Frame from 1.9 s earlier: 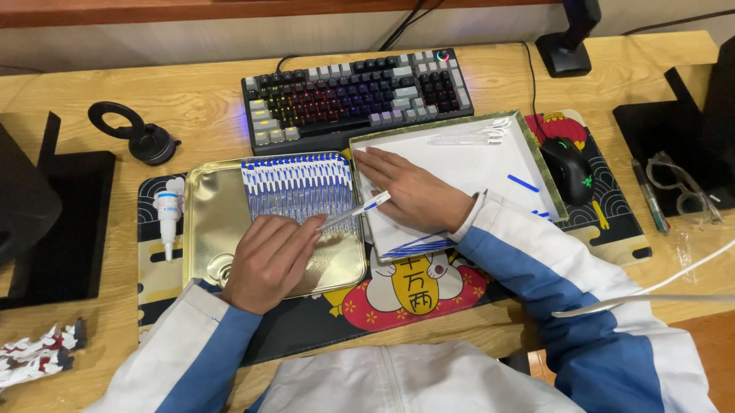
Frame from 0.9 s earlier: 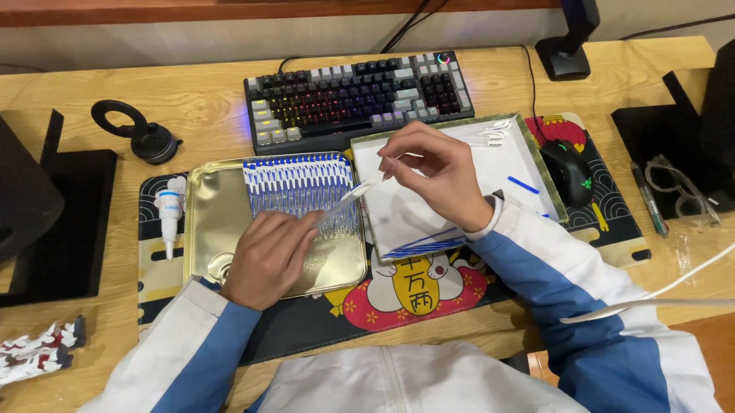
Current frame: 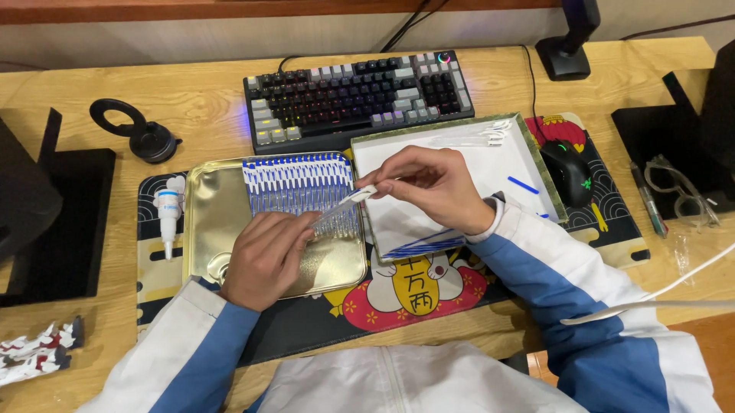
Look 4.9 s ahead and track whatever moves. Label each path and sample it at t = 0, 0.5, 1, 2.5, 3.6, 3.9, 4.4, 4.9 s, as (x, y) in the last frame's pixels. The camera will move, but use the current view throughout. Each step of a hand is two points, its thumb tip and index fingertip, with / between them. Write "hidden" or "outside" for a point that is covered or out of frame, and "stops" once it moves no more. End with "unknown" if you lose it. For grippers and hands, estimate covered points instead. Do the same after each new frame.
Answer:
clear pen barrel with white clip: (335, 211) (335, 213) (338, 215) (340, 216) (343, 222) (344, 222) (340, 224) (349, 223)
thin blue ink refill: hidden hidden (410, 249) (426, 178) (336, 225) (337, 225) (334, 227) (340, 226)
blue pen plunger: hidden hidden hidden hidden (522, 225) (512, 206) (420, 196) (431, 199)
right hand: (377, 184)/(375, 180) (419, 249)/(405, 237) (419, 248)/(413, 244) (408, 191)/(394, 195) (526, 227)/(526, 225) (499, 203)/(493, 198) (411, 201)/(404, 199) (404, 217)/(400, 212)

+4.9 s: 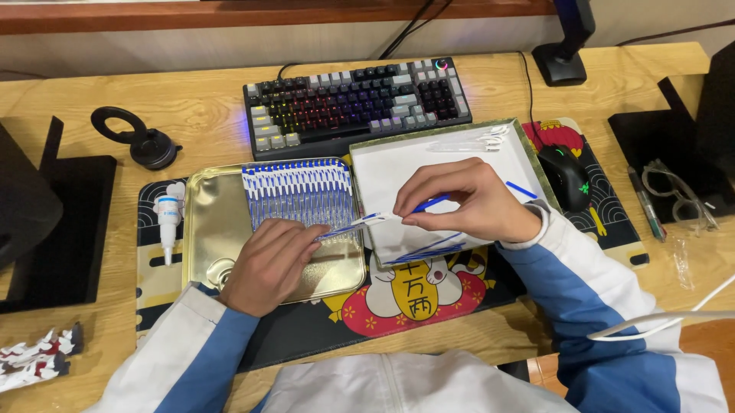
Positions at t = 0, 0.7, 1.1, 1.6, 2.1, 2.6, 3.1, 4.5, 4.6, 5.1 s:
clear pen barrel with white clip: (347, 228) (346, 228) (344, 229) (344, 225) (343, 225) (344, 235) (338, 243) (301, 189) (263, 180) (216, 196)
thin blue ink refill: (339, 231) (338, 231) (336, 231) (336, 228) (335, 228) (337, 237) (333, 245) (298, 197) (263, 188) (218, 202)
blue pen plunger: (427, 204) (420, 207) (412, 206) (415, 200) (413, 200) (410, 212) (400, 234) (313, 147) (263, 135) (211, 155)
left hand: (317, 245)/(326, 230) (319, 246)/(327, 231) (317, 246)/(327, 230) (313, 245)/(324, 228) (310, 244)/(323, 228) (320, 246)/(330, 232) (323, 252)/(335, 237) (295, 230)/(298, 200) (271, 222)/(262, 184) (229, 214)/(211, 186)
right hand: (401, 222)/(397, 216) (399, 216)/(402, 214) (395, 212)/(382, 209) (404, 208)/(391, 207) (405, 208)/(389, 210) (400, 221)/(380, 219) (390, 247)/(364, 240) (492, 149)/(482, 128) (568, 134)/(562, 122) (559, 189)/(575, 156)

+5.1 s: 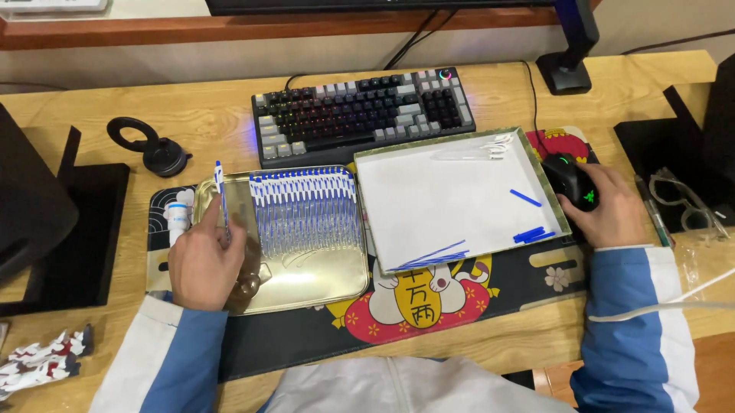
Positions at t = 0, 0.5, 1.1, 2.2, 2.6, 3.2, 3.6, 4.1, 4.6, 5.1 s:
clear pen barrel with white clip: (223, 203) (224, 208) (235, 212) (249, 215) (248, 214) stops
thin blue ink refill: (224, 209) (225, 214) (236, 217) hidden hidden hidden hidden hidden hidden hidden
blue pen plunger: (218, 164) (222, 172) (232, 180) (245, 179) stops
clear pen barrel with white clip: hidden hidden hidden hidden (459, 159) (462, 167) (458, 184) (357, 259) (330, 233) (330, 234)
black computer mouse: (570, 180) (567, 183) (568, 181) (583, 187) stops
left hand: (235, 220)/(218, 193) (231, 228)/(227, 204) (245, 235)/(232, 215) (253, 228)/(243, 199) (258, 223)/(243, 201) (259, 225)/(245, 205) (254, 221)/(247, 198) (342, 276)/(356, 254) (317, 253)/(320, 235) (315, 251)/(320, 238)
right hand: (561, 198)/(578, 164) (562, 198)/(572, 157) (562, 197)/(579, 155) (456, 187)/(450, 171) (480, 173)/(476, 163) (475, 173)/(481, 170) (450, 189)/(443, 179) (378, 267)/(365, 261) (395, 238)/(390, 239) (400, 274)/(399, 271)

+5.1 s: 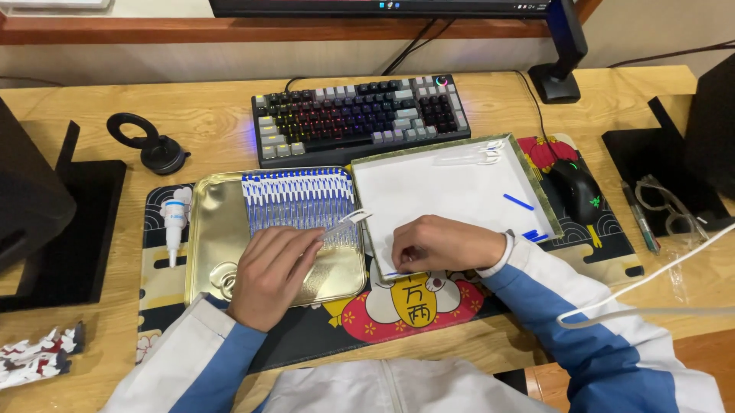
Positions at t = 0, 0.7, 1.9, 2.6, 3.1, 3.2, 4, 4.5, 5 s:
clear pen barrel with white clip: (333, 229) (334, 226) (329, 223) (328, 224) (329, 220) (328, 220) (330, 223) (358, 254) (459, 161)
left hand: (318, 246)/(324, 233) (317, 244)/(321, 231) (313, 243)/(316, 229) (311, 244)/(315, 231) (312, 240)/(315, 225) (312, 240)/(315, 226) (311, 242)/(314, 228) (332, 267)/(342, 254) (288, 233)/(291, 213)
right hand: (400, 271)/(399, 268) (385, 251)/(388, 249) (424, 281)/(415, 266) (415, 269)/(416, 265) (422, 253)/(419, 251) (420, 263)/(419, 261) (398, 278)/(406, 265) (369, 265)/(359, 254) (472, 165)/(471, 159)

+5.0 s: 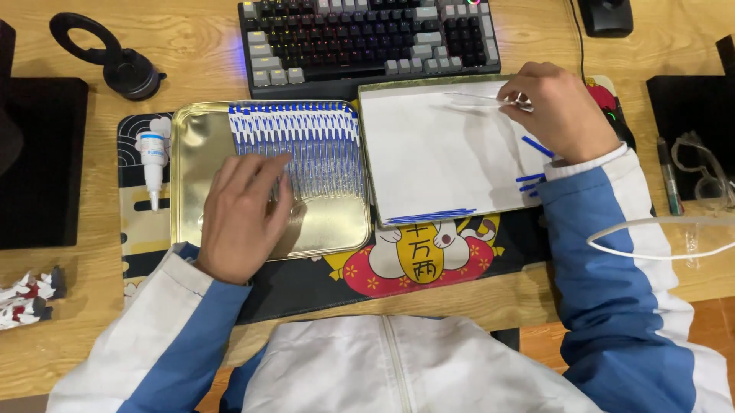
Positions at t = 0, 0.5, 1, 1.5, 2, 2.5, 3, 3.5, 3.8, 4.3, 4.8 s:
clear pen barrel with white clip: (235, 143) (235, 143) (234, 143) (211, 151) (271, 156) (311, 178) (307, 181) (320, 188) (322, 191) (310, 191) (302, 184)
thin blue ink refill: hidden hidden hidden hidden (265, 164) (307, 182) (305, 183) (312, 189) (316, 193) (365, 158) (419, 121)
blue pen plunger: (232, 109) (232, 109) (223, 111) (203, 116) (292, 118) (334, 144) (327, 149) (339, 160) (353, 164) (362, 167) (489, 101)
clear pen barrel with white clip: (488, 100) (487, 124) hidden hidden hidden hidden hidden hidden hidden hidden hidden
left hand: (286, 179)/(289, 155) (261, 167)/(245, 134) (261, 165)/(240, 142) (223, 163)/(212, 144) (271, 166)/(276, 144) (313, 190)/(319, 150) (313, 192)/(319, 160) (320, 201)/(329, 168) (323, 200)/(336, 171) (304, 200)/(320, 177) (302, 195)/(312, 170)
right hand: (503, 107)/(503, 99) (504, 104)/(508, 89) (495, 115)/(493, 111) (450, 140)/(451, 135) (353, 227)/(350, 227) (323, 237)/(321, 237) (321, 229)/(326, 231) (328, 226)/(336, 237) (348, 172)/(343, 157) (382, 157)/(385, 176) (500, 103)/(481, 105)

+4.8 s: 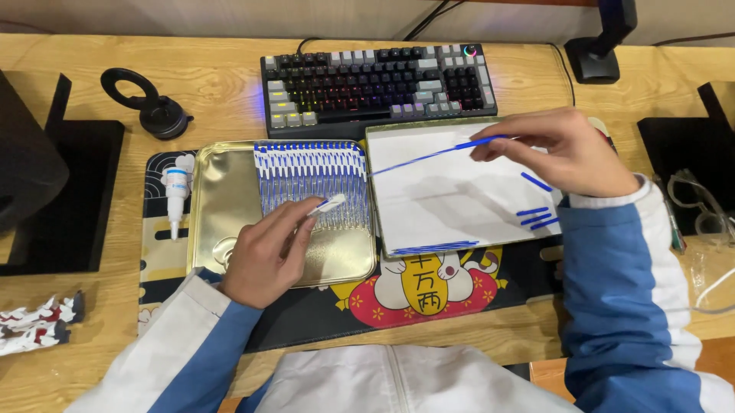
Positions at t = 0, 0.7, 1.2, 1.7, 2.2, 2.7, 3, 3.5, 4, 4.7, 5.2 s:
clear pen barrel with white clip: (312, 213) (362, 261) (357, 261) (355, 253) (352, 249) (356, 250) (369, 258) (360, 228) (367, 174) (379, 154) (387, 140)
thin blue ink refill: (418, 159) (418, 232) (402, 228) (396, 220) (392, 217) (393, 224) (396, 247) (431, 219) hidden hidden hidden
blue pen plunger: (478, 142) (470, 217) (537, 214) (524, 208) (524, 208) hidden hidden hidden hidden hidden hidden
blue pen plunger: (536, 181) (536, 181) (536, 181) (549, 187) (533, 199) (540, 209) stops
left hand: (311, 225)/(321, 202) (370, 259)/(387, 235) (363, 258)/(385, 236) (363, 252)/(374, 233) (358, 247)/(369, 231) (361, 248)/(373, 235) (372, 255)/(384, 243) (362, 238)/(375, 209) (359, 178)/(375, 169) (355, 140)/(369, 136) (359, 149)/(386, 137)
right hand: (489, 144)/(473, 146) (483, 220)/(462, 217) (548, 226)/(530, 212) (530, 195)/(528, 183) (522, 206)/(510, 181) (500, 214)/(498, 200) (411, 254)/(405, 244) (438, 221)/(434, 219) (428, 204)/(419, 200) (425, 170)/(420, 151) (404, 176)/(381, 155)

